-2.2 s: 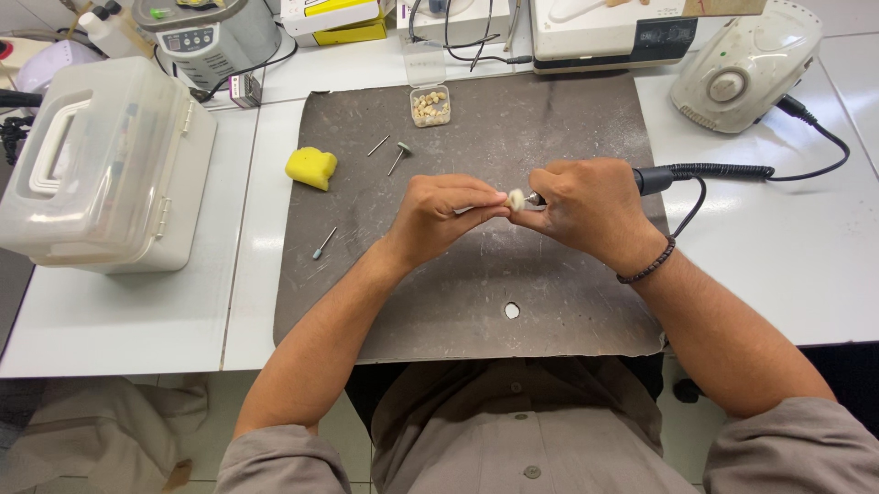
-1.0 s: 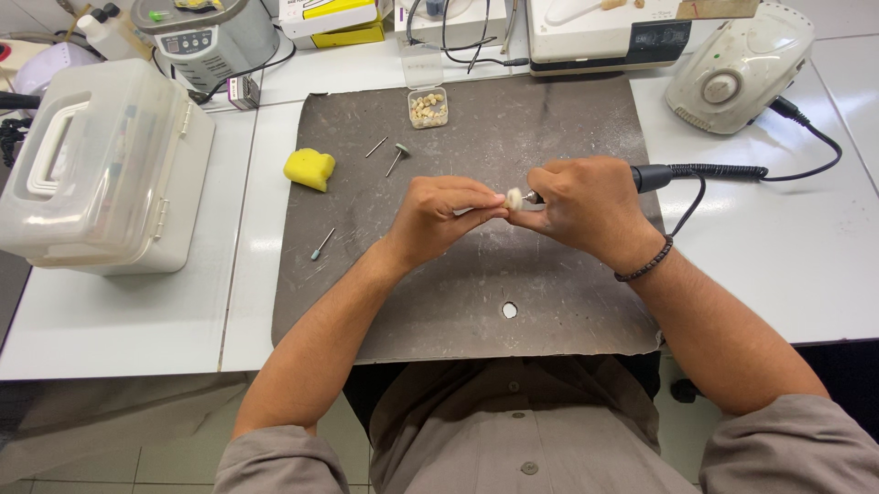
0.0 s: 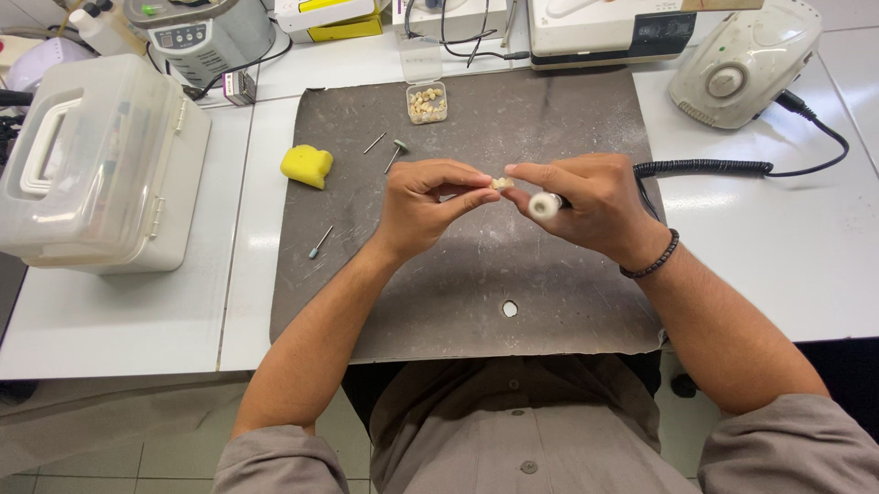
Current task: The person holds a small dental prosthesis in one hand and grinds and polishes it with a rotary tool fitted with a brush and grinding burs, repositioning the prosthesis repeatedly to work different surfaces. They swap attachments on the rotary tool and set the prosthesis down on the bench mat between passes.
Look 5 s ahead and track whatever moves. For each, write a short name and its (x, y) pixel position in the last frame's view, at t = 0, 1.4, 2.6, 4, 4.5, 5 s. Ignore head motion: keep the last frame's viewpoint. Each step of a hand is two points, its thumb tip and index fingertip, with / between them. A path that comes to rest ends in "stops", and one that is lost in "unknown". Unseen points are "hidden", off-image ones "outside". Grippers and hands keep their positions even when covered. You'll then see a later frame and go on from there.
black rotary handpiece with white polishing brush: (563, 202) (589, 188) (574, 183) (555, 204) (589, 181) (585, 184)
small ivory dental prosthesis: (501, 184) (505, 203) (498, 184) (496, 183) (507, 198) (510, 192)
left hand: (488, 197)/(489, 184) (501, 213)/(508, 201) (488, 198)/(496, 180) (493, 196)/(490, 182) (503, 214)/(504, 197) (501, 205)/(502, 188)
right hand: (508, 199)/(510, 175) (501, 217)/(557, 205) (503, 200)/(545, 196) (501, 196)/(507, 182) (493, 220)/(563, 203) (497, 221)/(563, 205)

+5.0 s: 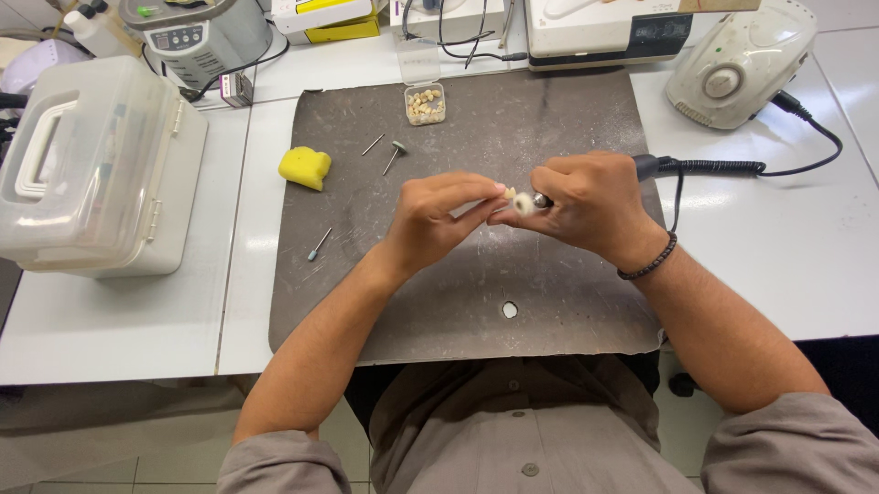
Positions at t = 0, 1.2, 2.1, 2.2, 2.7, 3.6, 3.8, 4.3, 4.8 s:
black rotary handpiece with white polishing brush: (585, 185) (574, 202) (560, 213) (562, 217) (562, 213) (587, 191) stops
left hand: (501, 207)/(502, 190) (496, 196)/(503, 184) (490, 204)/(494, 178) (490, 205)/(495, 182) (494, 199)/(495, 187) (496, 214)/(507, 208) stops
right hand: (497, 222)/(563, 206) (491, 228)/(553, 220) (509, 194)/(508, 177) (508, 195)/(508, 176) (508, 200)/(510, 188) (495, 225)/(557, 211) stops

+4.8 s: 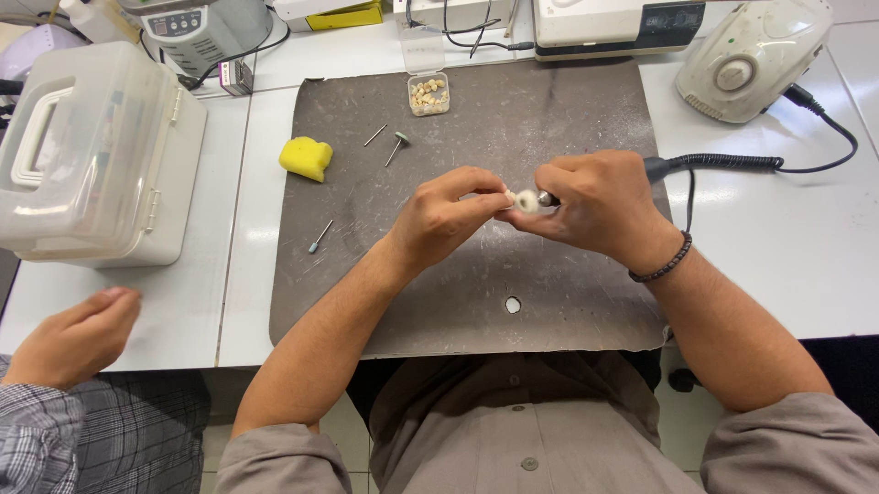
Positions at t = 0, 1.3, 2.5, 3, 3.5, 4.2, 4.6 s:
black rotary handpiece with white polishing brush: (591, 185) (566, 186) (562, 192) (561, 193) (564, 189) stops
small ivory dental prosthesis: (511, 198) (516, 187) (506, 184) (509, 184) (509, 177) stops
left hand: (504, 207)/(507, 200) (503, 189)/(520, 189) (503, 193)/(504, 184) (511, 199)/(511, 182) (283, 145)/(261, 144) (315, 199)/(305, 174) (320, 208)/(308, 181)
right hand: (505, 218)/(563, 202) (518, 203)/(529, 182) (518, 196)/(519, 177) (520, 193)/(520, 174) (519, 191)/(524, 176) stops

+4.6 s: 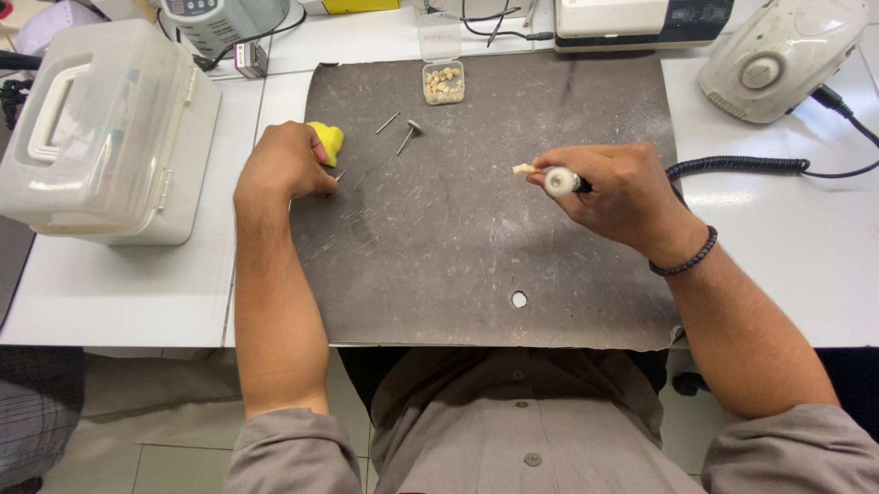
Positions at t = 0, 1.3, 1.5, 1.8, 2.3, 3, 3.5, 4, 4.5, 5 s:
black rotary handpiece with white polishing brush: (578, 182) (589, 176) (580, 177) (583, 176) (591, 163) (578, 186) (633, 129) (586, 156) (619, 170) (622, 171)
small ivory dental prosthesis: (523, 169) (532, 154) (529, 156) (531, 155) (539, 143) (521, 169) (448, 103) (516, 156) (524, 179) (524, 183)
yellow sponge-like lump: (324, 141) (376, 119) stops
thin metal bur: hidden (483, 161) (522, 115) (572, 48) (478, 154) (505, 132) stops
thin metal bur: (338, 177) (484, 166) (527, 122) (584, 56) (478, 157) (478, 153) stops
left hand: (331, 195)/(320, 168) (482, 165)/(438, 156) (520, 130)/(467, 124) (577, 73)/(508, 74) (475, 163)/(450, 148) (520, 188)/(527, 165) (437, 115)/(443, 99) (503, 168)/(513, 147) (513, 189)/(523, 169) (513, 190)/(522, 174)
right hand: (533, 186)/(541, 169) (537, 171)/(548, 155) (538, 172)/(548, 159) (541, 171)/(549, 158) (546, 158)/(558, 145) (533, 180)/(535, 165) (605, 124)/(619, 118) (542, 167)/(567, 162) (516, 201)/(589, 192) (515, 204)/(590, 193)

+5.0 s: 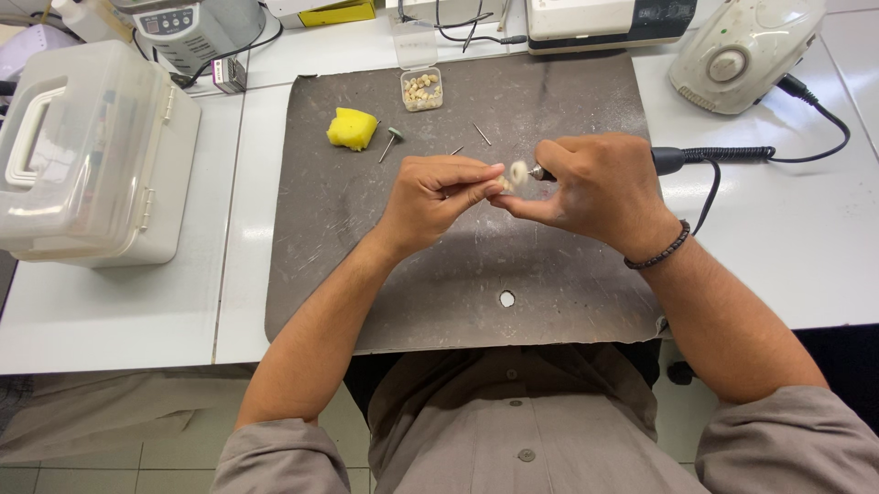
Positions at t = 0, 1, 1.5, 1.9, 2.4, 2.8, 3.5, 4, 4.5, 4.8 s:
black rotary handpiece with white polishing brush: (596, 166) (587, 173) (593, 171) (588, 176) (581, 205) (575, 202) (573, 198) (590, 173) stops
small ivory dental prosthesis: (503, 182) (501, 185) (504, 193) (501, 193) (497, 198) (497, 190) (500, 185) (505, 200) stops
left hand: (492, 190)/(501, 174) (493, 194)/(500, 179) (492, 205)/(500, 187) (492, 203)/(498, 188) (482, 209)/(479, 189) (488, 203)/(488, 186) (485, 193)/(486, 179) (499, 210)/(502, 196) stops
right hand: (496, 204)/(568, 189) (491, 207)/(563, 197) (494, 208)/(569, 193) (490, 212)/(563, 200) (514, 209)/(518, 178) (509, 211)/(510, 186) (506, 204)/(510, 186) (502, 206)/(571, 197) (499, 210)/(565, 206) (502, 203)/(567, 199)

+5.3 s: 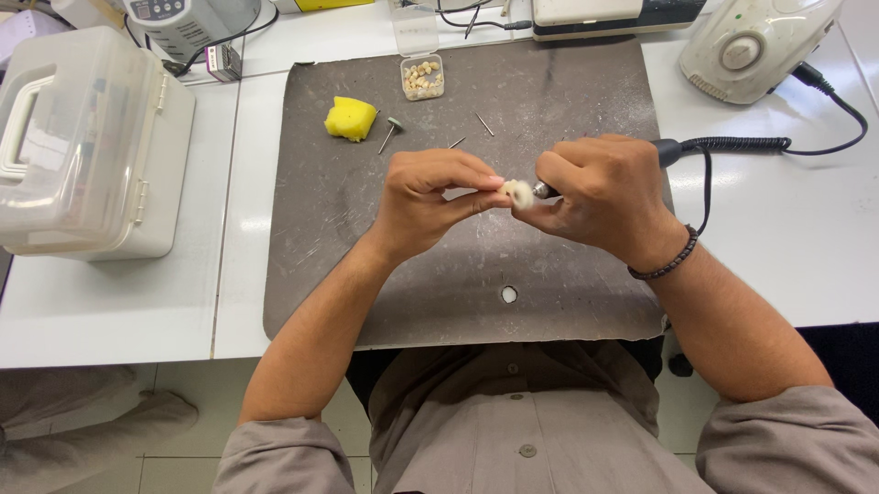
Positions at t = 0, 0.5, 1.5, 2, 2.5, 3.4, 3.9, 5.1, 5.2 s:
black rotary handpiece with white polishing brush: (595, 173) (564, 182) (588, 170) (612, 162) (610, 165) (612, 157) (531, 185) (459, 200) (461, 203)
small ivory dental prosthesis: (507, 188) (502, 166) (513, 188) (517, 193) (517, 197) (492, 176) hidden hidden hidden
left hand: (502, 202)/(503, 185) (500, 189)/(499, 173) (499, 200)/(504, 182) (503, 204)/(508, 185) (504, 207)/(510, 190) (488, 188)/(490, 172) (536, 212)/(534, 188) (512, 198)/(489, 225) (517, 211)/(492, 236)
right hand: (504, 206)/(570, 198) (509, 181)/(506, 165) (509, 201)/(570, 190) (504, 209)/(589, 187) (505, 212)/(587, 191) (525, 197)/(597, 175) (522, 195)/(536, 130) (486, 257)/(486, 231) (486, 275)/(495, 260)

